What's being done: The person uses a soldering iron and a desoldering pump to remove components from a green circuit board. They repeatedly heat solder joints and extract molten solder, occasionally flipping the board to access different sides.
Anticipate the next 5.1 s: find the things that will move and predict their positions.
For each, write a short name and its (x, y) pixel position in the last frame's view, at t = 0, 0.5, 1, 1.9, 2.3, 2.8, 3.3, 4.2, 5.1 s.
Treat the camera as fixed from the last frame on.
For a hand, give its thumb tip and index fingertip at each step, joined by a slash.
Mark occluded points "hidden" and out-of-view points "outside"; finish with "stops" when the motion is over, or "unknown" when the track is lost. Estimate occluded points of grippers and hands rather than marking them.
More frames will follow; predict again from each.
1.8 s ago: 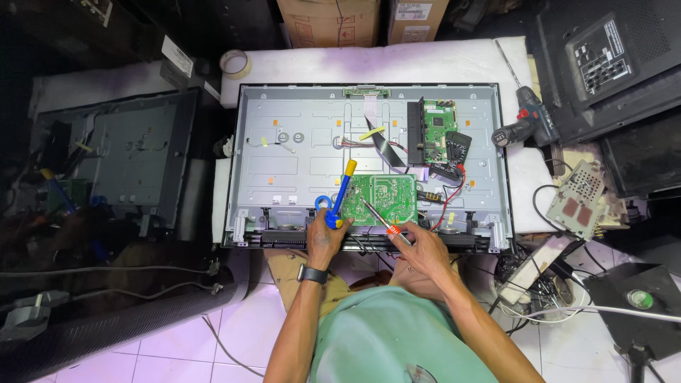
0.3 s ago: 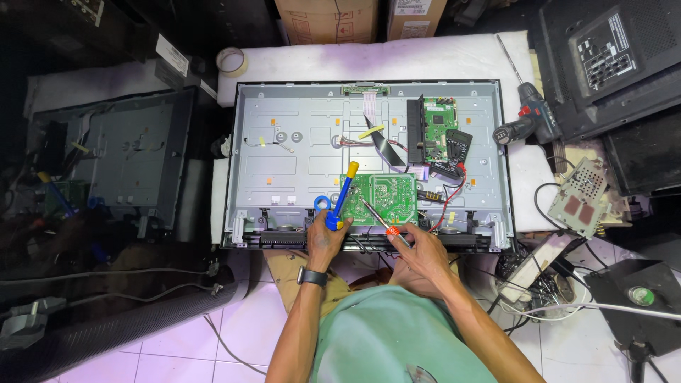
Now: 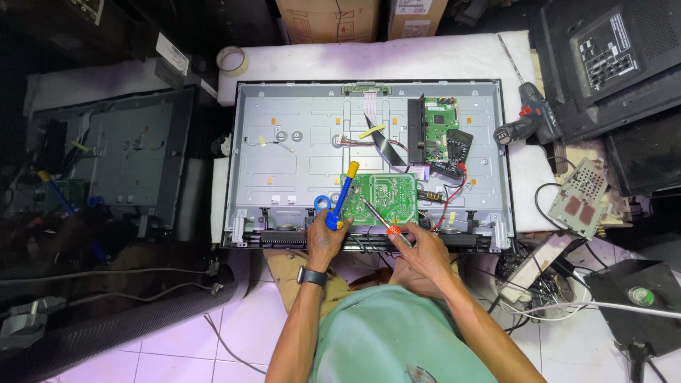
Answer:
blue and yellow desoldering pump: (335, 215) (334, 215) (335, 215) (336, 215) (336, 215) (336, 239) (363, 281) (360, 279) (307, 219)
orange-handled soldering iron: (394, 231) (394, 231) (394, 231) (394, 230) (393, 229) (417, 209) (414, 218) (408, 218) (397, 239)
left hand: (350, 221)/(337, 221) (350, 221)/(337, 222) (350, 221)/(337, 223) (351, 221)/(338, 222) (351, 221)/(337, 222) (344, 253)/(332, 233) (354, 286)/(361, 274) (360, 289)/(365, 270) (320, 216)/(312, 209)
right hand: (393, 238)/(397, 231) (393, 238)/(399, 231) (394, 238)/(398, 231) (393, 238)/(399, 231) (393, 237)/(398, 229) (418, 218)/(422, 203) (416, 223)/(411, 219) (409, 220)/(406, 218) (398, 245)/(401, 239)

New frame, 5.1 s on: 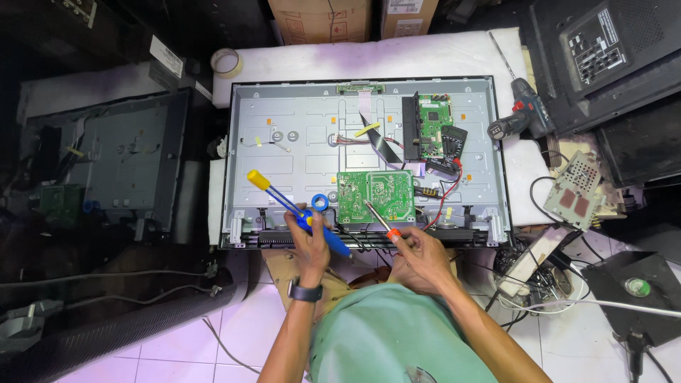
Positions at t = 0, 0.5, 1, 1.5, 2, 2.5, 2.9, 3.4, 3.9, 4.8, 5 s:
blue and yellow desoldering pump: (303, 217) (307, 197) (316, 197) stops
left hand: (316, 213)/(308, 206) (325, 194)/(302, 182) (337, 195)/(315, 182) stops

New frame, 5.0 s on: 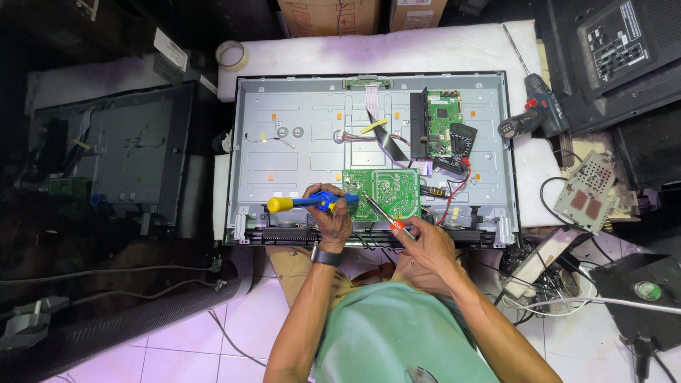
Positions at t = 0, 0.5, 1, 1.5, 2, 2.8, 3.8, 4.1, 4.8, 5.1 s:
blue and yellow desoldering pump: (319, 201) (320, 200) (321, 200) (322, 199) (321, 198) (322, 199) (324, 186) (325, 186) (326, 183) (330, 182)
orange-handled soldering iron: (397, 227) (394, 231) (380, 239) stops
left hand: (343, 198)/(321, 185) (343, 198)/(322, 186) (345, 199)/(323, 186) (346, 199)/(324, 185) (346, 198)/(324, 184) (346, 198)/(324, 185) (346, 187)/(324, 172) (346, 185)/(325, 170) (348, 183)/(327, 168) (353, 183)/(332, 169)
right hand: (396, 232)/(401, 226) (394, 237)/(399, 230) (378, 245)/(386, 242) (378, 244)/(388, 241) (380, 242)/(388, 241) stops

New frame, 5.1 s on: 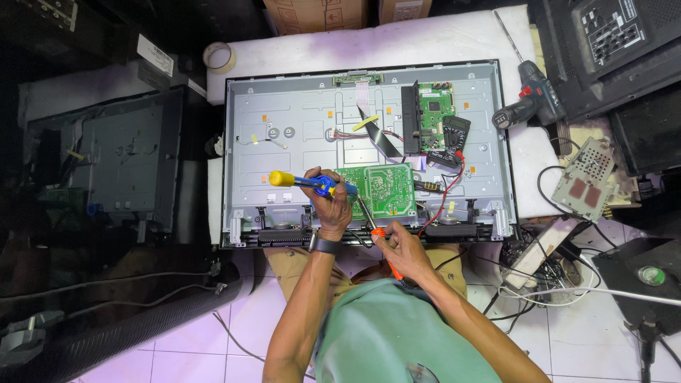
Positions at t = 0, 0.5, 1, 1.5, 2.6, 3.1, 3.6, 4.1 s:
blue and yellow desoldering pump: (319, 184) (336, 213) (331, 226) (360, 282) (366, 308) (354, 279) (337, 199) (338, 197)
orange-handled soldering iron: (378, 234) (392, 242) (403, 228) (416, 229) (409, 254) (428, 200) (396, 229) (395, 228)
left hand: (342, 184)/(321, 170) (362, 212)/(343, 194) (358, 239)/(336, 221) (354, 288)/(358, 275) (383, 301)/(394, 290) (355, 285)/(358, 273) (355, 210)/(342, 201) (350, 207)/(338, 198)
right hand: (377, 239)/(385, 236) (391, 249)/(398, 245) (404, 235)/(408, 225) (421, 235)/(415, 229) (388, 264)/(390, 278) (421, 204)/(409, 229) (400, 234)/(406, 242) (399, 232)/(404, 237)

